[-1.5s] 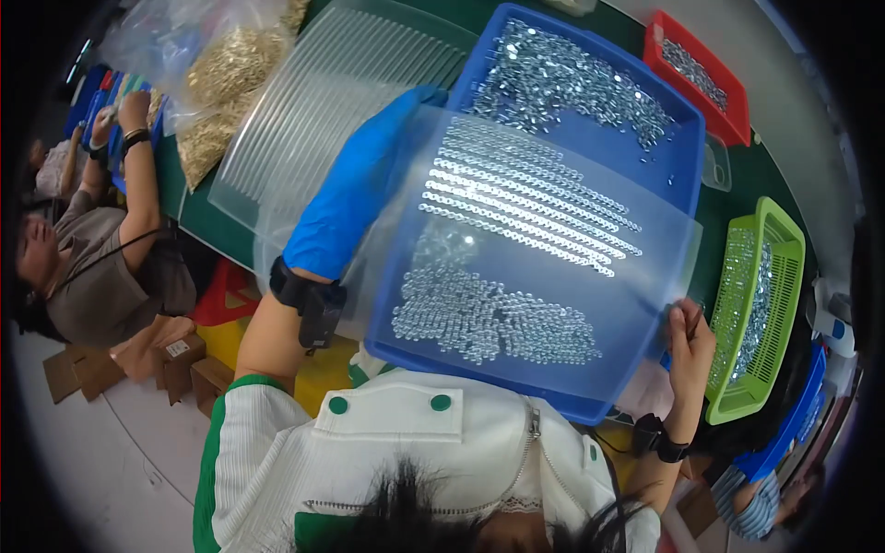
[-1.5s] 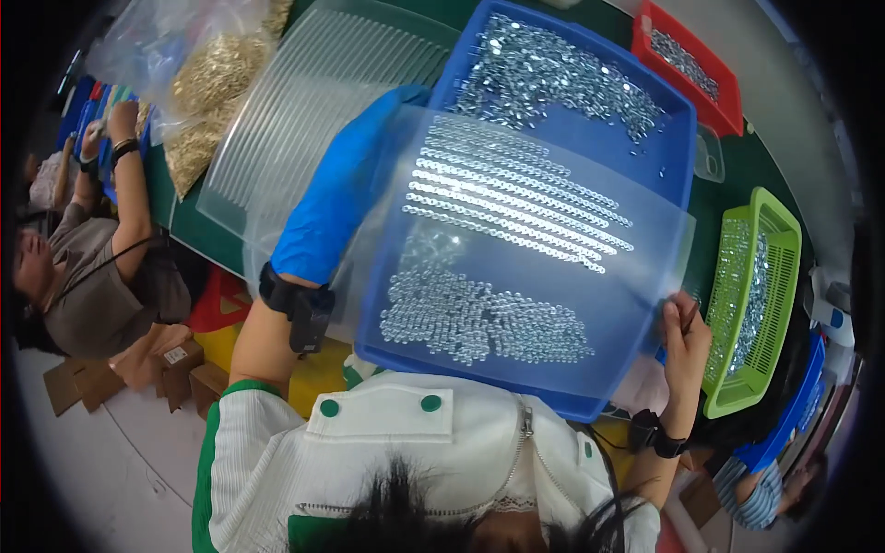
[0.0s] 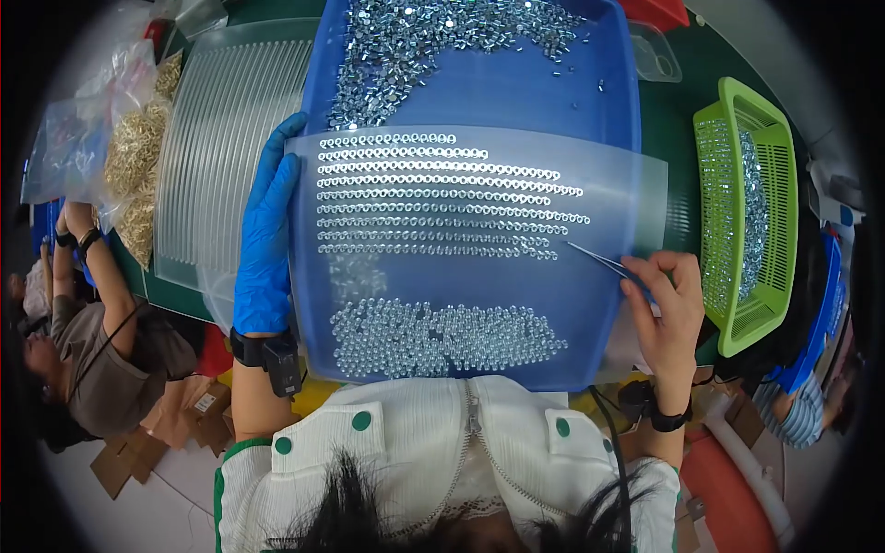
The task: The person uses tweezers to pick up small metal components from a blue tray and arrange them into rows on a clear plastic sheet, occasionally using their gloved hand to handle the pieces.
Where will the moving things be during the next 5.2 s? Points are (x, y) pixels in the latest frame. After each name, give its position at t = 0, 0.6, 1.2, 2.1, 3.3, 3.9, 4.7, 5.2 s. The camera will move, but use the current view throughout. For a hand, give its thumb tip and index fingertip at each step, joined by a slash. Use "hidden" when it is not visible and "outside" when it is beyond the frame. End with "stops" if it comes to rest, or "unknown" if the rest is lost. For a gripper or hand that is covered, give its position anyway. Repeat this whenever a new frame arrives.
metal tweezers: (608, 263) (661, 313) (615, 317) (616, 301) (626, 271) (626, 277) (621, 283) (615, 274)
left hand: (292, 152)/(304, 122) (173, 165)/(223, 123) (467, 280)/(517, 306) unknown
right hand: (636, 281)/(637, 260) (636, 316)/(647, 299) (597, 308)/(607, 299) (595, 296)/(605, 282) (603, 270)/(613, 254) (602, 277)/(612, 258) (595, 276)/(606, 259) (594, 269)/(600, 251)

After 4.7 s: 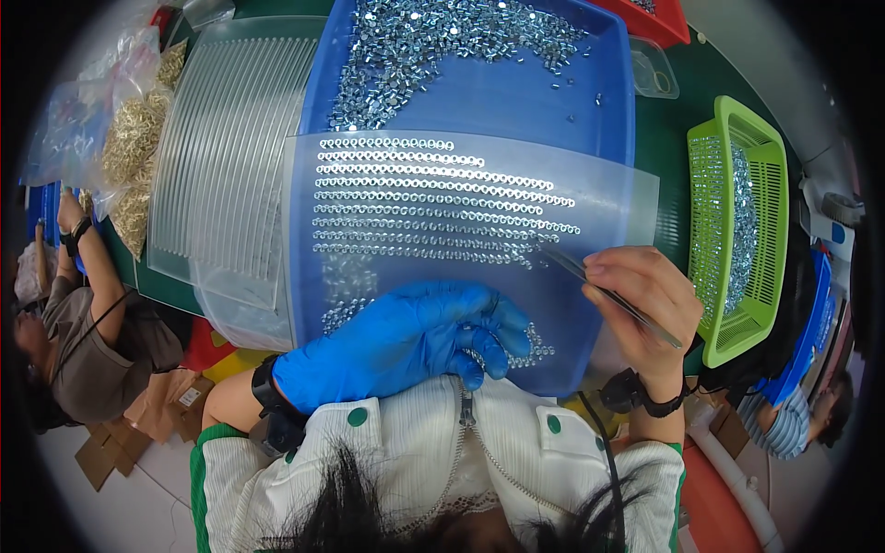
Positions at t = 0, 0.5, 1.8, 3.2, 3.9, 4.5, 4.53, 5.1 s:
metal tweezers: (610, 294) (604, 285) (596, 268) (593, 355) (655, 296) (609, 270) (608, 269) (565, 257)
right hand: (585, 287)/(595, 270) (583, 280)/(591, 262) (617, 300)/(619, 277) (571, 351)/(584, 332) (627, 295)/(636, 278) (636, 301)/(637, 282) (636, 300)/(637, 280) (597, 279)/(593, 257)

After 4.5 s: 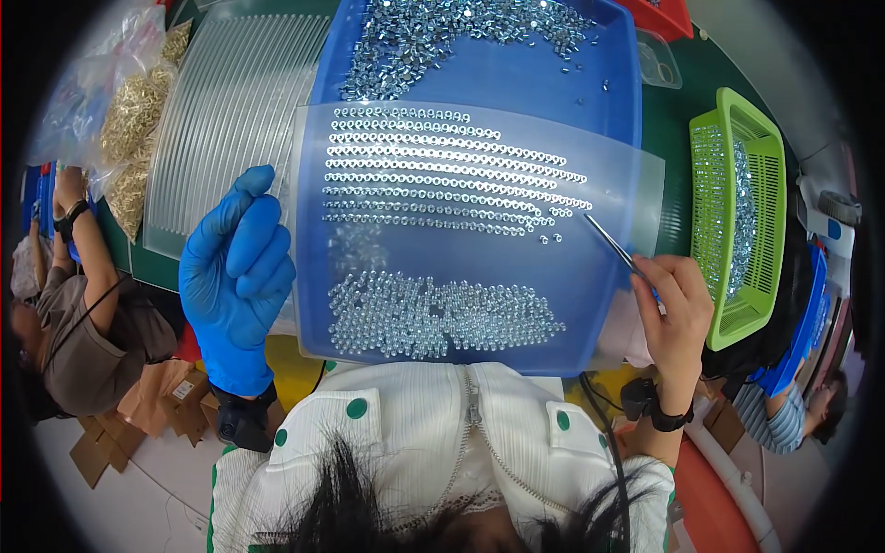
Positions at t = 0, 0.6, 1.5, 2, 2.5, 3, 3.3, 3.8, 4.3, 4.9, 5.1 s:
metal tweezers: (617, 249) (575, 234) (545, 244) (546, 260) (556, 228) (509, 224) (498, 245) (508, 233) (480, 206) (465, 214) (462, 226)
left hand: (224, 209)/(273, 169) (270, 208)/(320, 184) (261, 213)/(292, 196) (263, 211)/(295, 198) (266, 205)/(303, 185) (265, 208)/(301, 187) (267, 208)/(302, 184) (254, 212)/(286, 188) (262, 251)/(301, 238) (267, 262)/(301, 263) (267, 257)/(306, 252)
right hand: (643, 279)/(645, 259) (607, 257)/(604, 234) (584, 266)/(577, 243) (584, 279)/(575, 255) (596, 253)/(587, 227) (556, 243)/(538, 219) (548, 258)/(526, 236) (557, 255)/(538, 231) (530, 226)/(512, 202) (516, 234)/(494, 208) (515, 244)/(492, 218)

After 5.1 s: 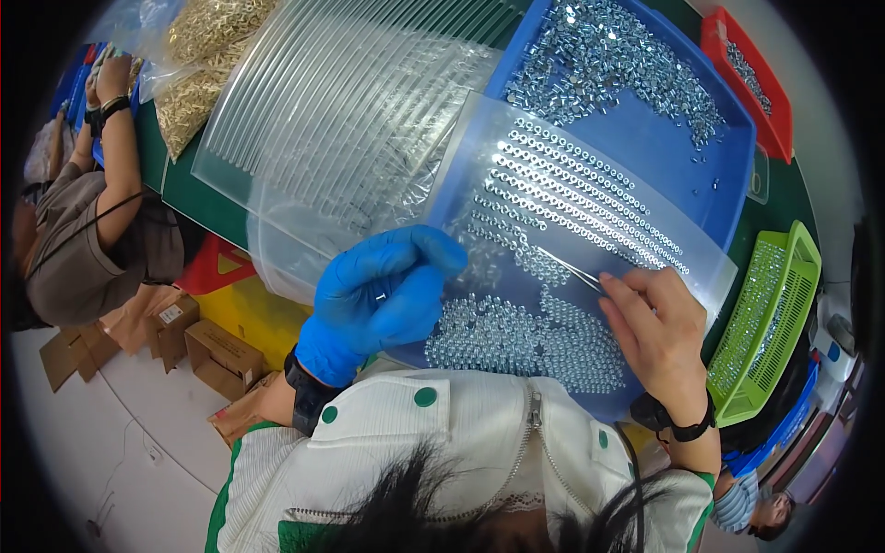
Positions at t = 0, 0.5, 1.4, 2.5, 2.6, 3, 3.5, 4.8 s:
metal tweezers: (578, 274) (598, 264) (534, 242) (527, 270) (522, 273) (639, 288) (686, 327) (672, 282)
left hand: (389, 249)/(447, 262) (402, 216)/(444, 225) (443, 247)/(461, 218) (445, 289)/(457, 266) (436, 274)/(453, 250) (338, 180)/(378, 152) (355, 186)/(390, 158) (531, 215)/(578, 223)
right hand: (616, 304)/(613, 280) (627, 299)/(625, 277) (582, 276)/(573, 251) (580, 295)/(557, 275) (580, 293)/(557, 274) (645, 305)/(649, 291) (685, 355)/(693, 346) (690, 315)/(697, 300)

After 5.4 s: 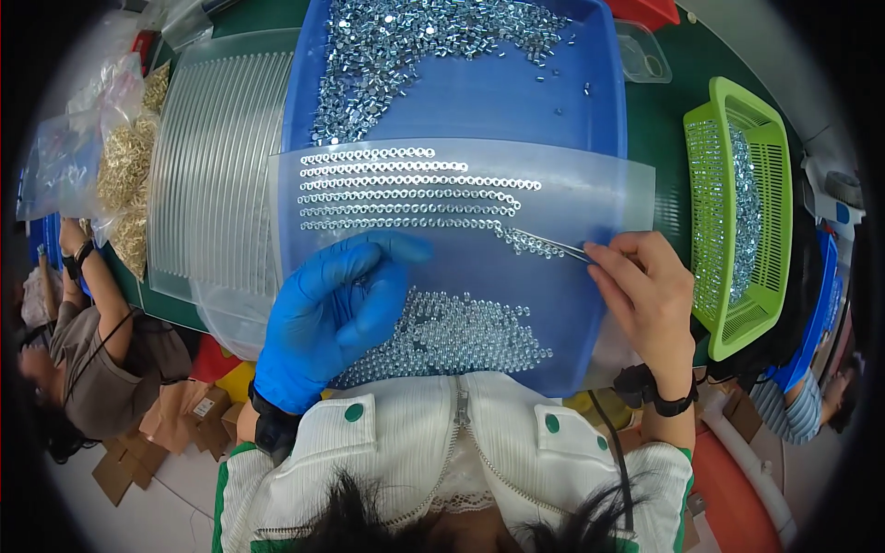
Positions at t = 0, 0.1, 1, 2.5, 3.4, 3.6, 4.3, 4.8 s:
metal tweezers: (563, 247) (562, 249) (541, 263) (592, 285) (592, 259) (567, 340) (555, 274) (549, 276)
left hand: (358, 249)/(414, 249) (360, 249)/(415, 252) (371, 255)/(423, 253) (391, 241)/(442, 253) (408, 260)/(455, 271) (423, 261)/(471, 279) (398, 261)/(452, 282) (396, 262)/(450, 280)
right hand: (604, 269)/(598, 248) (602, 270)/(598, 250) (586, 281)/(578, 261) (578, 286)/(573, 273) (577, 260)/(569, 244) (563, 321)/(552, 308) (541, 267)/(526, 252) (536, 267)/(519, 252)

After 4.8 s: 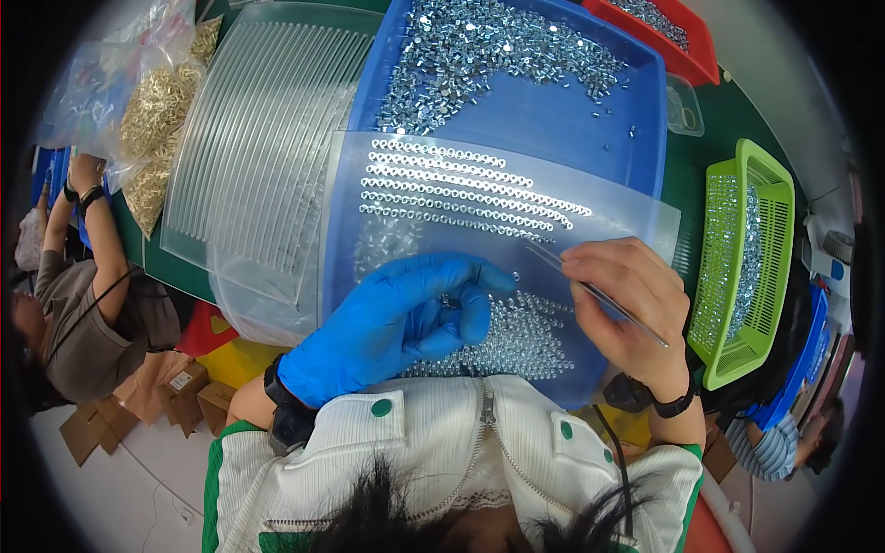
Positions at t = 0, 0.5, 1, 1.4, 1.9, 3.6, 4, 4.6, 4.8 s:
metal tweezers: (595, 292) (599, 346) (613, 274) (562, 277) (595, 267) (541, 249) (539, 251) (562, 248) (614, 269)
left hand: (463, 259)/(503, 284) (463, 255)/(508, 283) (339, 210)/(405, 214) (270, 204)/(326, 182) (277, 190)/(326, 169) (305, 213)/(347, 217) (308, 211)/(352, 213) (321, 223)/(373, 224) (378, 238)/(425, 240)
right hand: (581, 283)/(575, 267) (592, 332)/(590, 313) (631, 293)/(625, 269) (601, 305)/(593, 286) (621, 301)/(619, 280) (589, 276)/(577, 253) (586, 278)/(573, 254) (587, 290)/(579, 270) (589, 267)/(598, 245)

